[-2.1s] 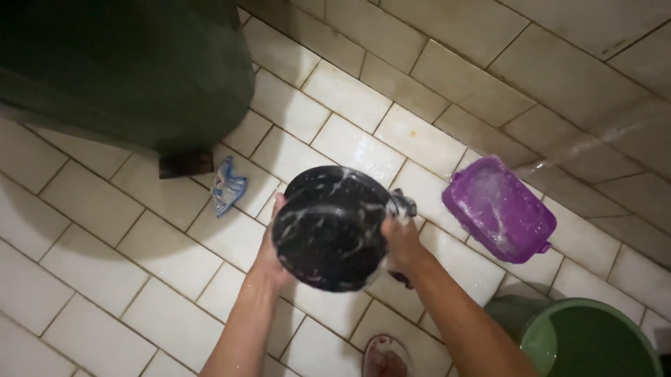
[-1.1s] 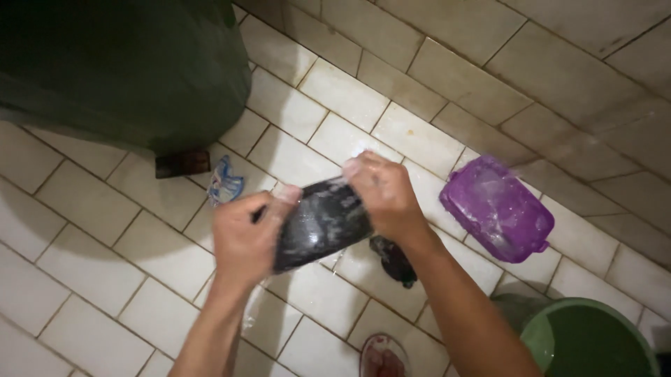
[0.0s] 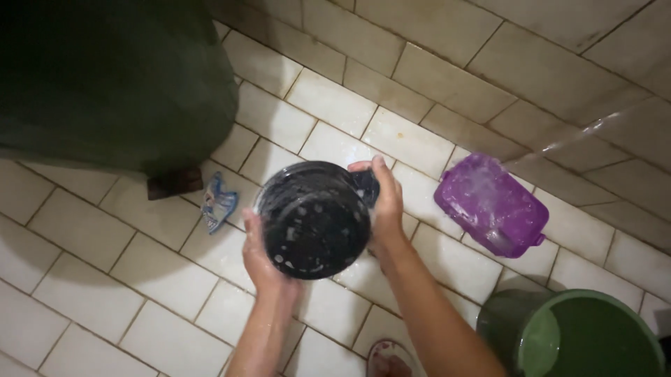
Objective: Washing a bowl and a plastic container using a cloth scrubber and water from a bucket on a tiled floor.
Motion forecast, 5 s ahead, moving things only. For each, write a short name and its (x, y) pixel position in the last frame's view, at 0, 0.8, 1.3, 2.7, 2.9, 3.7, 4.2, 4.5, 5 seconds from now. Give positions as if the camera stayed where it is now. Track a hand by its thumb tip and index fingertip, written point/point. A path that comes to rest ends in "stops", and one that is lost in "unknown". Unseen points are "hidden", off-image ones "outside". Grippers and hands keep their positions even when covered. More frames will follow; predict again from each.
black plastic bowl: (313, 220) (293, 194) (298, 199) (315, 224) (313, 230) (291, 216) (301, 220) (314, 240) (297, 215)
dark soapy scrubbing cloth: (365, 186) (325, 241) (297, 236) (362, 214) (347, 221) (344, 215) (348, 209) (286, 170) (332, 206)
left hand: (251, 207)/(281, 208) (254, 215)/(284, 206) (265, 216)/(286, 224) (287, 236)/(303, 216) (275, 248)/(296, 223) (245, 228)/(276, 217) (264, 232)/(290, 233) (299, 268)/(308, 260) (250, 247)/(281, 219)
right hand: (382, 159)/(354, 171) (347, 208)/(331, 208) (293, 243)/(285, 218) (383, 195)/(381, 190) (346, 206)/(339, 189) (336, 211)/(336, 207) (335, 203)/(337, 206) (271, 183)/(262, 178) (318, 257)/(320, 239)

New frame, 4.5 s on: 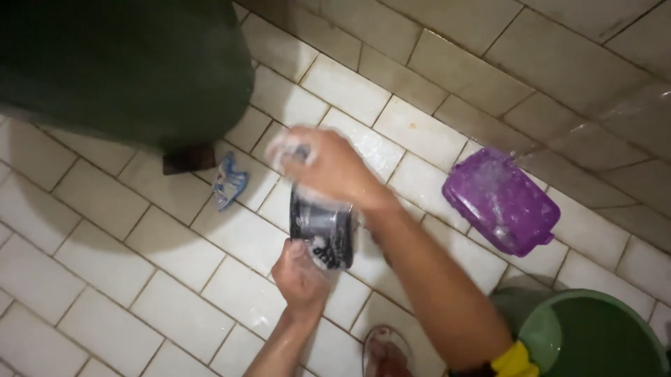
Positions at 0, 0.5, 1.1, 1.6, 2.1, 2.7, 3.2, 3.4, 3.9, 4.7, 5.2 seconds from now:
black plastic bowl: (321, 224) (304, 199) (324, 189) (329, 220) (339, 187) (403, 191) (311, 134) (277, 116) (276, 113) (284, 114) (284, 114)
dark soapy scrubbing cloth: (297, 155) (340, 193) (332, 200) (303, 162) (381, 237) (391, 246) (403, 290) (370, 289) (369, 294) (369, 294) (372, 267)
metal spoon: hidden hidden hidden hidden hidden hidden hidden hidden hidden (373, 202) (332, 236)
left hand: (304, 251)/(313, 244) (257, 227)/(289, 202) (266, 205)/(307, 197) (290, 211)/(310, 211) (302, 173)/(315, 168) (377, 210)/(370, 178) (297, 156)/(296, 147) (263, 141)/(272, 143) (249, 140)/(247, 130) (363, 221)/(374, 224) (324, 255)/(329, 265)
right hand: (280, 163)/(271, 159) (322, 239)/(325, 221) (293, 241)/(312, 238) (297, 169)/(300, 160) (371, 222)/(368, 196) (402, 251)/(389, 237) (408, 258)/(405, 264) (388, 277)/(392, 272) (499, 224)/(503, 215) (390, 196)/(388, 188) (370, 272)/(374, 243)

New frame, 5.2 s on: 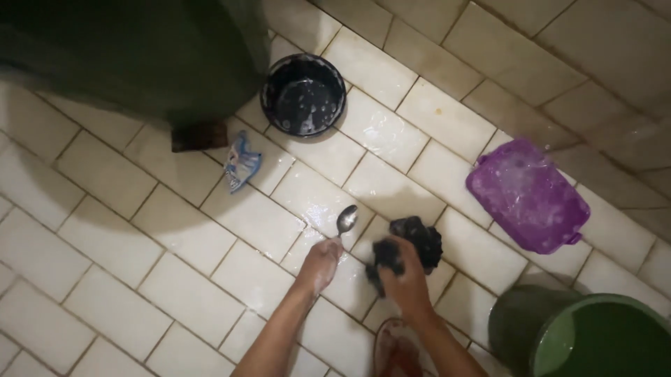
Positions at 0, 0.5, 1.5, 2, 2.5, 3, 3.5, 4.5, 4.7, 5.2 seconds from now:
dark soapy scrubbing cloth: (385, 262) (350, 204) (347, 191) (352, 175) (371, 181) (365, 187) (379, 188) (356, 260) (343, 255) (372, 292)
metal spoon: (343, 227) (342, 227) (342, 228) hidden hidden hidden hidden (339, 200) (334, 183) (303, 101)
left hand: (334, 247)/(339, 257) (338, 241)/(348, 249) (336, 243)/(346, 250) (352, 216)/(362, 229) (362, 210)/(369, 225) (355, 216)/(361, 221) (372, 218)/(375, 231) (337, 173)/(344, 176) (325, 167)/(342, 172) (312, 124)/(319, 126)
right hand: (384, 268)/(390, 238) (364, 185)/(355, 198) (364, 196)/(366, 179) (359, 165)/(355, 174) (381, 164)/(366, 176) (372, 185)/(374, 161) (385, 156)/(371, 178) (343, 225)/(338, 221) (336, 222)/(331, 215) (371, 265)/(363, 264)

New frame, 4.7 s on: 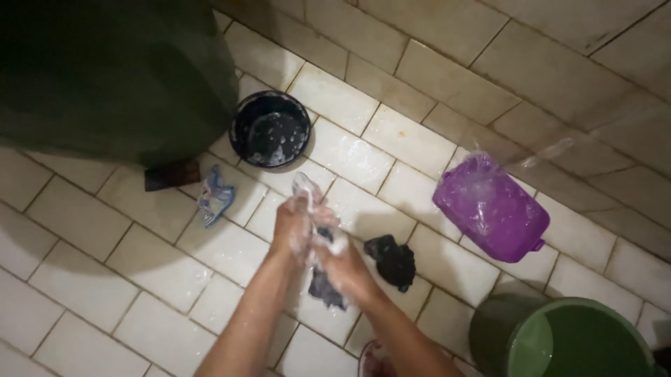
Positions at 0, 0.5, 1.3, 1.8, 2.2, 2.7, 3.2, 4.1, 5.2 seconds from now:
dark soapy scrubbing cloth: (326, 276) (359, 310) (466, 325) (405, 231) (382, 227) (399, 226) (394, 216) (388, 192) (362, 241)
metal spoon: (308, 207) (275, 133) (281, 137) stops
metal spoon: hidden hidden hidden (397, 214) (391, 217) (383, 222) (387, 228) (379, 190) (347, 212)
left hand: (302, 192)/(319, 196) (289, 153)/(296, 154) (473, 196)/(471, 202) (377, 247)/(382, 260) (356, 261)/(357, 266) (367, 243)/(371, 246) (377, 262)/(381, 251) (381, 184)/(378, 176) (341, 195)/(355, 194)
right hand: (316, 244)/(311, 238) (353, 284)/(346, 284) (473, 316)/(479, 305) (428, 205)/(408, 197) (398, 198)/(384, 211) (415, 192)/(399, 189) (398, 208)/(407, 188) (380, 197)/(383, 193) (354, 227)/(349, 227)

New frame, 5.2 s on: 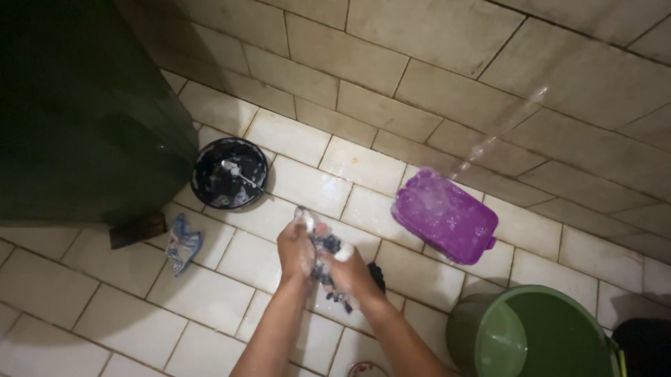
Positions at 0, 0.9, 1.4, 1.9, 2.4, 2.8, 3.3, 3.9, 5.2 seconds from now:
dark soapy scrubbing cloth: (329, 264) (338, 236) (331, 240) (337, 238) (313, 243) (302, 281) (313, 277) (320, 292) (285, 302)
purple plastic container: (445, 217) (445, 217) (445, 217) (445, 217) (445, 217) (445, 217) (432, 209) (412, 202) (12, 310)
metal spoon: (310, 238) (328, 246) (323, 245) (261, 187) (244, 174) stops
left hand: (305, 223)/(318, 221) (326, 256)/(331, 249) (321, 258)/(315, 246) (271, 195)/(278, 193) (295, 225)/(324, 226) (302, 260)/(312, 264) (323, 267)/(322, 270) (329, 282)/(326, 282) (282, 290)/(288, 294)
right hand: (320, 251)/(316, 253) (330, 234)/(333, 219) (326, 233)/(324, 225) (350, 213)/(338, 218) (321, 227)/(315, 218) (465, 254)/(478, 273) (460, 248)/(456, 246) (450, 228)/(442, 221) (164, 275)/(160, 273)

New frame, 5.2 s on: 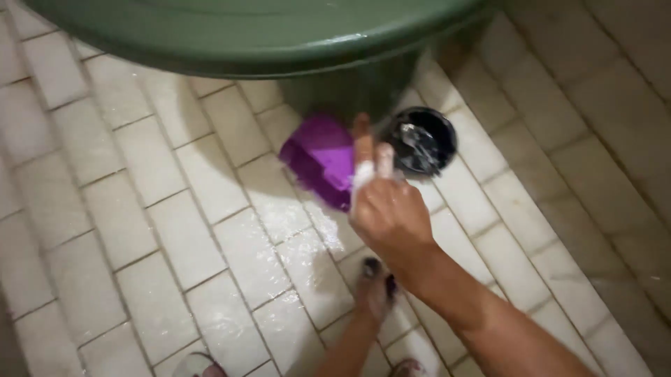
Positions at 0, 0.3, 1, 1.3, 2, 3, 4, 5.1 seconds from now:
dark soapy scrubbing cloth: (377, 275) (351, 265) (349, 246) (346, 241) (432, 259) hidden (382, 336) (550, 361)
purple plastic container: (320, 160) (450, 234) (435, 250) (439, 252) (442, 240) (444, 323) (441, 326) (448, 325)
green bucket with yellow handle: outside outside outside (649, 329) (628, 307) stops
blue and white soap sachet: (342, 173) (342, 173) (342, 173) (342, 173) (342, 173) (342, 173) (342, 173) (410, 250)
left hand: (381, 264)/(383, 271) (356, 257)/(364, 260) (366, 262)/(364, 261) (368, 252)/(355, 250) (420, 248)/(413, 222) (403, 276)/(395, 274) (404, 286)/(407, 287) (402, 269)/(401, 240)
right hand: (378, 200)/(375, 196) (476, 270)/(478, 252) outside (567, 343)/(580, 327) (453, 247)/(443, 244) (373, 325)/(372, 326) (396, 351)/(398, 350) (519, 348)/(549, 343)

